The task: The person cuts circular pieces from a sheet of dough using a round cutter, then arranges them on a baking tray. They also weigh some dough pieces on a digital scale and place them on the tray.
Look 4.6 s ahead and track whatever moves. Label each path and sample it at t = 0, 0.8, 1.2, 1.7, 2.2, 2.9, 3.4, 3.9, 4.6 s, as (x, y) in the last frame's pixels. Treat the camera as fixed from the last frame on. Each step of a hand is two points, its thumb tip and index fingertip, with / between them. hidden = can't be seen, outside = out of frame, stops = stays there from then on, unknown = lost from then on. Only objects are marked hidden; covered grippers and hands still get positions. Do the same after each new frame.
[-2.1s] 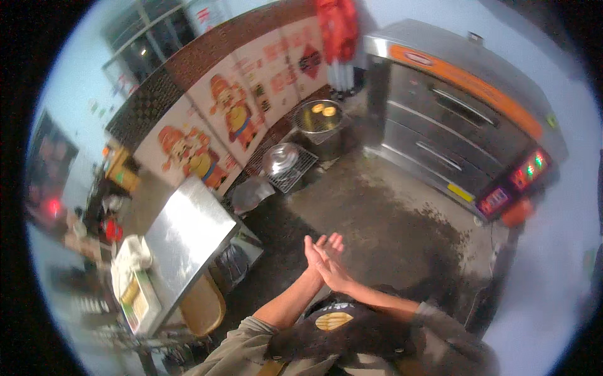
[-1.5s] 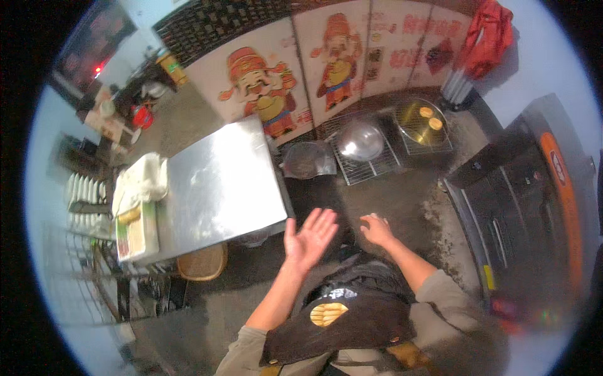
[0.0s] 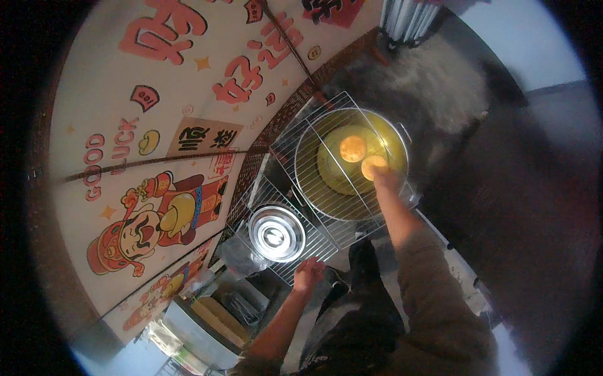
round golden flatbread: (374, 167) (337, 194) (311, 199) (266, 271) outside outside outside outside (191, 372)
round golden flatbread: (352, 149) (352, 149) (353, 148) (279, 221) outside outside outside outside hidden
left hand: (313, 258)/(317, 258) (325, 201)/(329, 199) (303, 206)/(309, 201) (255, 258)/(267, 242) outside outside outside outside (191, 366)/(191, 363)
right hand: (371, 165)/(388, 166) (360, 172)/(361, 175) (350, 148)/(361, 147) (300, 222)/(291, 212) outside outside outside outside (174, 347)/(166, 343)

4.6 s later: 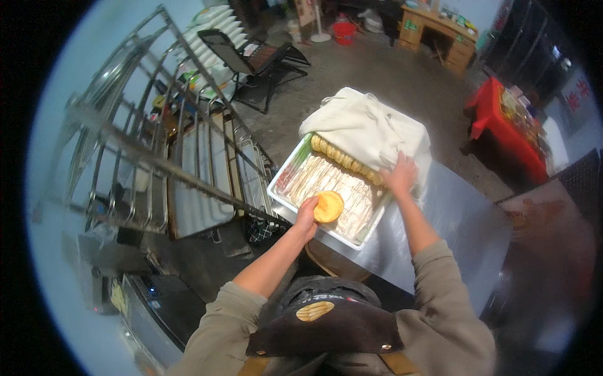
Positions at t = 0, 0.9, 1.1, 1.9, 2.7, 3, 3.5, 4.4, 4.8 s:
round golden flatbread: (327, 207) (358, 190) (361, 189) (357, 179) (357, 179) (357, 179) hidden hidden hidden
white cloth: (369, 130) (369, 131) (368, 130) (371, 130) (366, 144) (367, 141) (361, 147) (364, 149) (367, 146)
left hand: (317, 198)/(324, 196) (354, 184)/(358, 189) (354, 186)/(358, 192) (358, 134)/(369, 126) (308, 151)/(311, 146) (331, 123)/(337, 119) (304, 171)/(311, 166) (326, 176)/(326, 164) (351, 206)/(350, 197)
right hand: (386, 169)/(400, 154) (410, 166)/(412, 163) (409, 162)/(410, 158) (390, 166)/(391, 158) (404, 183)/(402, 187) (426, 153)/(424, 157) (394, 196)/(392, 201) (406, 177)/(411, 166) (392, 256)/(400, 252)

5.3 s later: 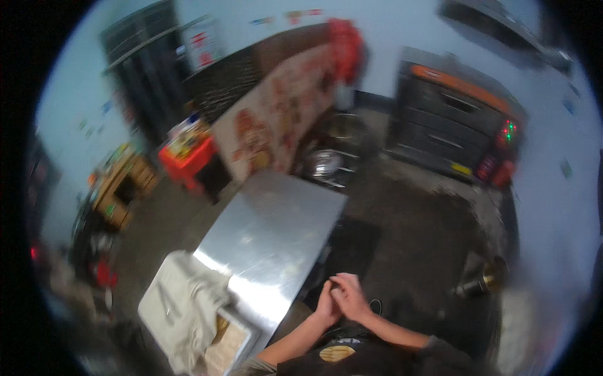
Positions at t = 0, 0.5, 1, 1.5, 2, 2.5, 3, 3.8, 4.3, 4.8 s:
left hand: (334, 282)/(346, 282) (455, 191)/(461, 199) (470, 203)/(473, 207) (415, 263)/(416, 262) outside unknown
right hand: (338, 292)/(335, 283) (447, 259)/(447, 260) (455, 238)/(454, 240) (426, 235)/(424, 235) (365, 322)/(357, 320) outside unknown

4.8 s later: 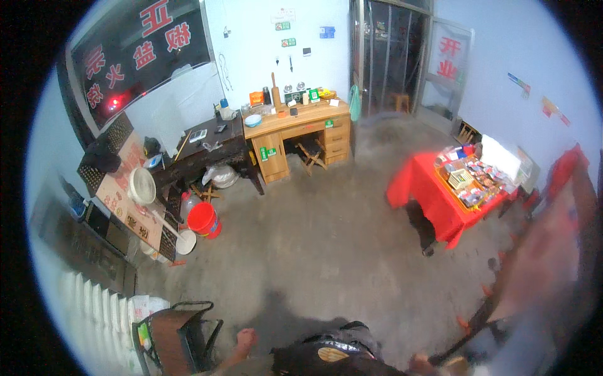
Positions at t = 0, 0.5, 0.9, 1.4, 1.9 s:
left hand: (256, 328)/(255, 331) (310, 269)/(308, 267) (326, 231)/(323, 232) (336, 175)/(337, 180) (327, 184)/(328, 187)
right hand: (402, 343)/(403, 345) (405, 269)/(406, 272) (415, 215)/(414, 218) (409, 204)/(409, 207) (409, 185)/(409, 186)

